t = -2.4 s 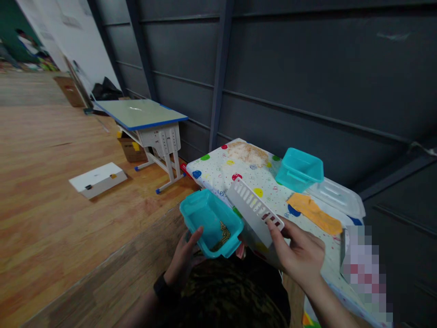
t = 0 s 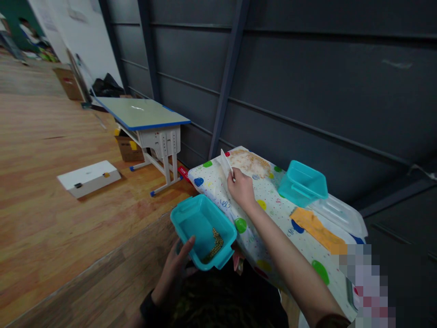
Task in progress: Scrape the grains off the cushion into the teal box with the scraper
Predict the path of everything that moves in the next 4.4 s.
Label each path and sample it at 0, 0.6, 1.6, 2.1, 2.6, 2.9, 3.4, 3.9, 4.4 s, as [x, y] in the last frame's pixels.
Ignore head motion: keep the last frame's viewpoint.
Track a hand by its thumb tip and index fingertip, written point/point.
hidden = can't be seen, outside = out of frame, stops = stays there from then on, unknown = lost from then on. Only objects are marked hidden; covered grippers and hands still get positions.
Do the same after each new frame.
teal plastic box with grains: [203, 232] [205, 233] [200, 229] [197, 227] [193, 223] [191, 220] [184, 214] [186, 215] [191, 218]
white slotted plastic scraper: [226, 166] [231, 166] [223, 161] [212, 162] [209, 164] [217, 162] [227, 163] [223, 166] [230, 181]
right hand: [231, 175]/[227, 175] [234, 175]/[232, 172] [224, 167]/[222, 164] [212, 170]/[211, 166] [215, 171]/[212, 167] [224, 167]/[221, 164] [237, 163]/[236, 162] [234, 166]/[235, 166] [242, 179]/[248, 179]

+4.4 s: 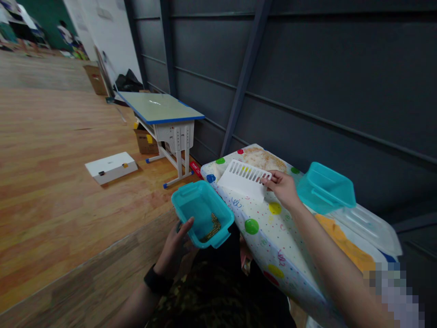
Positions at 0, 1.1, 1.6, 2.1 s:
teal plastic box with grains: [203, 214] [207, 219] [211, 223] [212, 224]
white slotted plastic scraper: [244, 179] [240, 169] [252, 176] [253, 189]
left hand: [195, 216]/[194, 214] [198, 223]/[199, 219] [203, 226]/[203, 221] [204, 227]/[204, 222]
right hand: [258, 179]/[263, 179] [251, 166]/[257, 165] [266, 179]/[268, 180] [267, 203]/[259, 198]

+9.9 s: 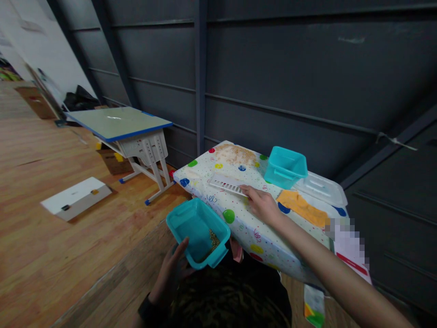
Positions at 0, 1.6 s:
teal plastic box with grains: [198, 233] [189, 232]
white slotted plastic scraper: [227, 188] [251, 174]
right hand: [250, 198]/[237, 191] [260, 183]/[260, 183]

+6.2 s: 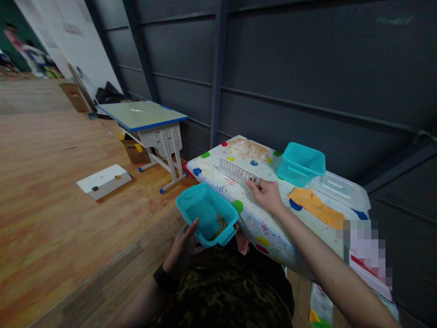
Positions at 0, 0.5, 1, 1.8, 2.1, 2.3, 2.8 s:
white slotted plastic scraper: [238, 174] [240, 173] [240, 174] [236, 177] [236, 180] [233, 187] [244, 174]
right hand: [247, 179]/[256, 193] [249, 180]/[257, 195] [248, 181]/[256, 195] [245, 185]/[255, 199] [245, 187]/[255, 202] [243, 194]/[253, 210] [252, 182]/[264, 198]

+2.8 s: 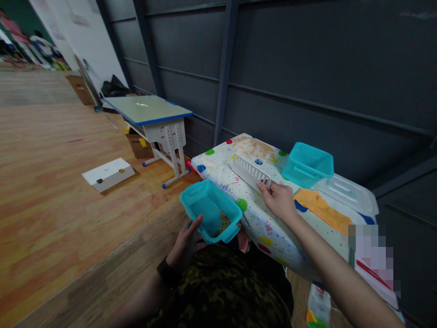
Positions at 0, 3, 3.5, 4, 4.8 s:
white slotted plastic scraper: [249, 173] [268, 177] [266, 178] [257, 182] [245, 193]
right hand: [257, 182]/[268, 198] [277, 185]/[284, 199] [274, 185]/[284, 202] [267, 187]/[279, 205] [255, 203]/[266, 220]

